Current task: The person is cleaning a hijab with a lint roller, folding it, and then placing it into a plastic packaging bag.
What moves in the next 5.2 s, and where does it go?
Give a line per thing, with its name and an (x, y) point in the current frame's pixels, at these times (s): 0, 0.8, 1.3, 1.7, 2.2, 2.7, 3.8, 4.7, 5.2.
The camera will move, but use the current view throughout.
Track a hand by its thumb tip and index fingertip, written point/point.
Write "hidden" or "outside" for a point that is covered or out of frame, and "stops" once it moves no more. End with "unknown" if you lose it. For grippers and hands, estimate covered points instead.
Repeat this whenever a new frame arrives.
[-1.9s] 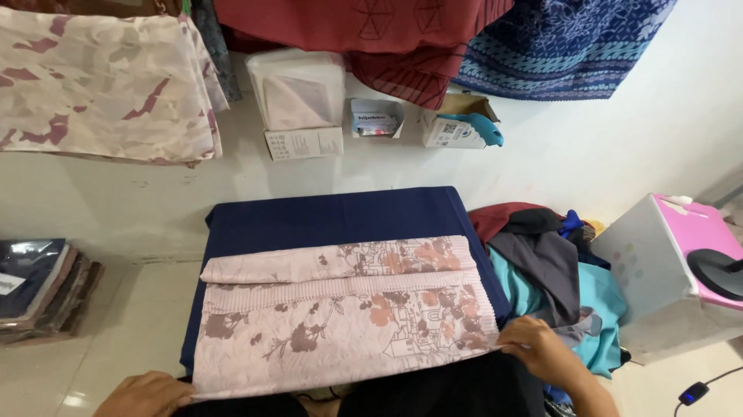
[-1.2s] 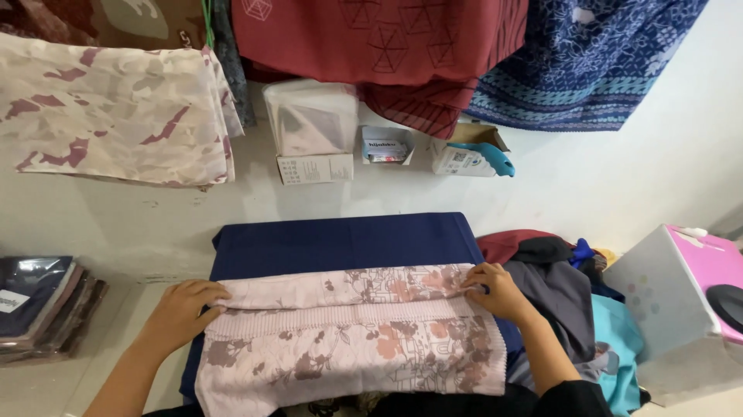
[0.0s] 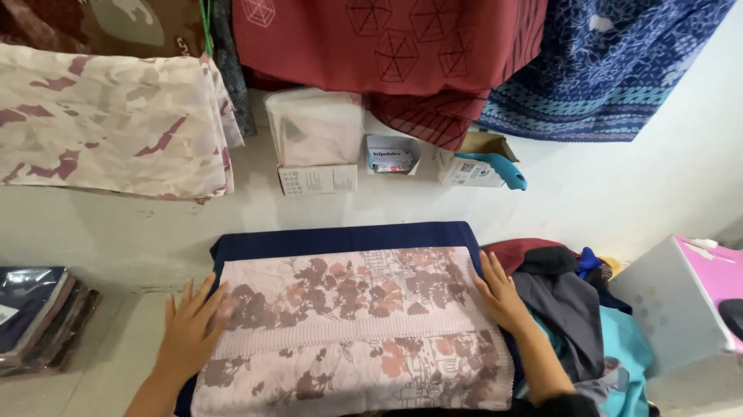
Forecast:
pink floral patterned hijab: (352, 330) (365, 362) (354, 298) (348, 305) (343, 304) (342, 306) (353, 302) stops
left hand: (229, 319)/(226, 288) outside (205, 287)/(210, 288) (223, 281)/(216, 293) (221, 274)/(213, 275) (224, 278)/(217, 278) (323, 312)/(318, 284) (258, 305)/(230, 279) (170, 300)/(173, 289)
right hand: (475, 287)/(480, 259) (539, 407)/(519, 398) (482, 268)/(477, 265) (460, 258)/(465, 269) (459, 255)/(463, 254) (462, 256)/(464, 258) (337, 303)/(337, 275) (473, 262)/(474, 251) (493, 167)/(502, 160)

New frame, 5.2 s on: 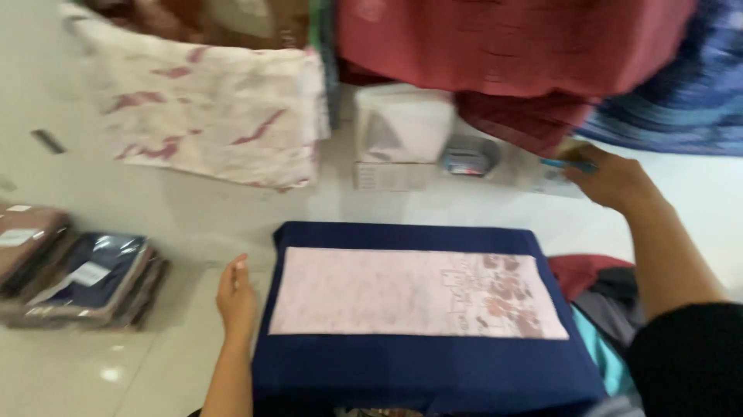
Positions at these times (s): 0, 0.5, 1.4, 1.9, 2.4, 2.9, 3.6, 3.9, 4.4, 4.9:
blue lint roller: (567, 166) (421, 268) (393, 301) (347, 288) (330, 274) (400, 269) (410, 264) (390, 266) (410, 261) (454, 297)
left hand: (243, 270)/(245, 260) (273, 280)/(277, 269) (280, 275)/(281, 262) (298, 283)/(303, 263) (298, 282)/(302, 263) (299, 287)/(303, 267) (301, 281)/(304, 263) (301, 282)/(303, 261) (303, 282)/(303, 261) (312, 282)/(311, 260)
right hand: (573, 171)/(582, 165) (470, 297)/(457, 267) (419, 298)/(401, 295) (376, 281)/(359, 280) (360, 274)/(342, 267) (420, 264)/(403, 259) (427, 255)/(412, 254) (397, 244)/(393, 252) (444, 258)/(418, 251) (473, 332)/(473, 301)

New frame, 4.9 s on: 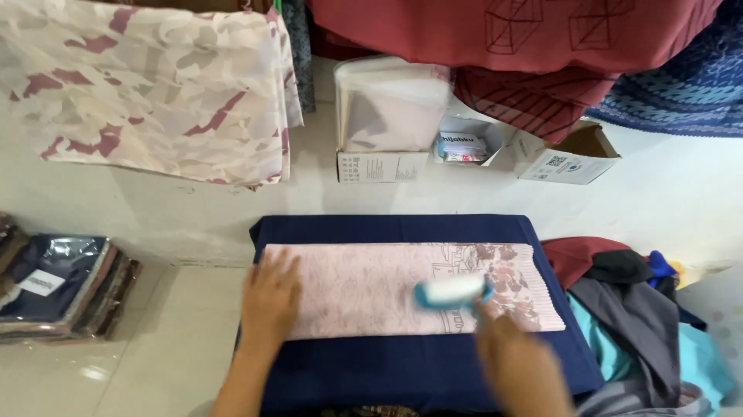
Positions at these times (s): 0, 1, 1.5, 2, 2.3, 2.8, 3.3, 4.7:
blue lint roller: (457, 297) (411, 331) (396, 254) (459, 295) (446, 248) (507, 303) (503, 287) (514, 253)
left hand: (300, 284)/(299, 260) (341, 301)/(333, 272) (342, 301)/(335, 273) (343, 304)/(335, 275) stops
right hand: (479, 336)/(478, 301) (424, 370)/(426, 337) (405, 286)/(408, 260) (468, 334)/(474, 302) (454, 276)/(460, 252) (520, 341)/(526, 310) (521, 324)/(527, 294) (534, 279)/(534, 257)

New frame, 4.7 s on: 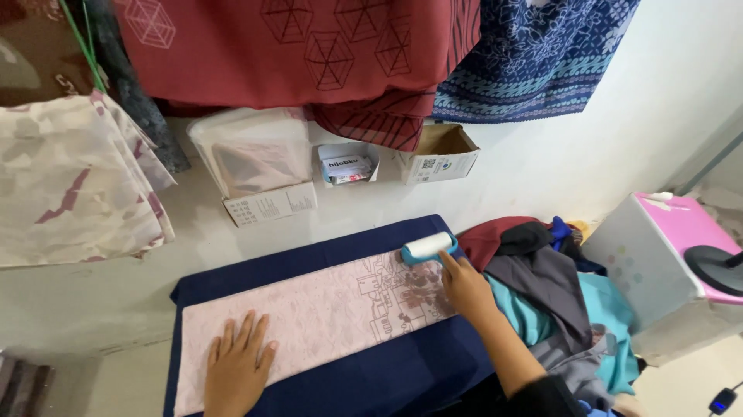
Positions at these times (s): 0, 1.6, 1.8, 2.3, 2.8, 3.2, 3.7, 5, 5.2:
pink floral patterned hijab: (327, 319) (336, 327) (318, 325) (314, 318) (370, 305) (415, 294) (415, 287) (411, 292) (406, 293)
blue lint roller: (432, 250) (446, 167) (467, 162) stops
left hand: (273, 348)/(262, 319) (196, 367)/(186, 368) (181, 361)/(160, 321) (173, 362)/(173, 324) (257, 315)/(251, 264) (419, 275)/(406, 233) (466, 285)/(453, 249) (386, 307)/(374, 282) (389, 310)/(377, 283)
right hand: (447, 271)/(443, 251) (459, 158)/(478, 130) (373, 266)/(365, 240) (292, 324)/(302, 282) (308, 311)/(315, 270) (424, 284)/(435, 257) (442, 290)/(443, 257) (473, 287)/(468, 267) (470, 288)/(471, 263)

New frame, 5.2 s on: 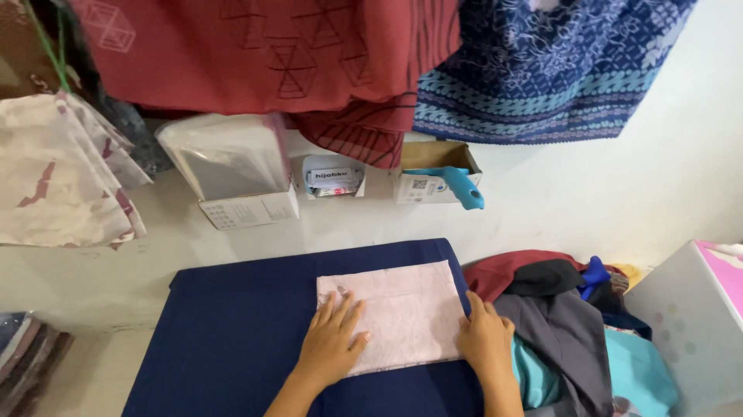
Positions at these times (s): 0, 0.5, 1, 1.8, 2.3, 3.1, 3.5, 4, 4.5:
pink floral patterned hijab: (392, 317) (392, 317) (392, 317) (392, 317) (392, 317) (392, 317) (402, 324) (334, 358) (308, 344)
left hand: (366, 335)/(359, 302) (367, 331)/(352, 297) (333, 356)/(315, 352) (315, 369)/(315, 336) (341, 333)/(332, 298) (338, 322)/(316, 307) (346, 369)/(320, 374) (246, 362)/(241, 341) (205, 306)/(200, 291)
right hand: (464, 323)/(469, 295) (414, 294)/(435, 266) (411, 295)/(432, 268) (414, 294)/(435, 267) (414, 295)/(433, 268) (356, 290)/(350, 274) (327, 307)/(330, 285) (381, 321)/(383, 299) (358, 286)/(360, 267)

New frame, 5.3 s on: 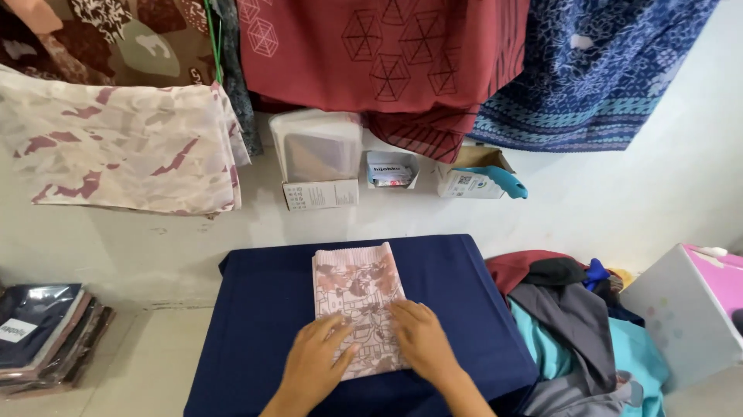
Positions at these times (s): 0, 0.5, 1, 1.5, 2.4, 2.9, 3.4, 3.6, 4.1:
blue lint roller: (498, 177) (498, 177) (484, 165) (403, 346) (368, 249) (382, 285) (373, 259) (370, 246) (353, 308)
left hand: (356, 348)/(351, 327) (358, 348)/(339, 312) (337, 346)/(327, 316) (351, 357)/(327, 321) (351, 358)/(326, 321) (392, 385)/(391, 346) (392, 393)/(392, 348) (393, 393)/(392, 348) (386, 403)/(378, 348)
right hand: (399, 329)/(389, 306) (383, 325)/(389, 287) (502, 174)/(503, 166) (424, 389)/(421, 353) (376, 264)/(380, 246) (392, 310)/(396, 286) (385, 278)/(386, 257) (380, 261)/(382, 243) (367, 341)/(368, 310)

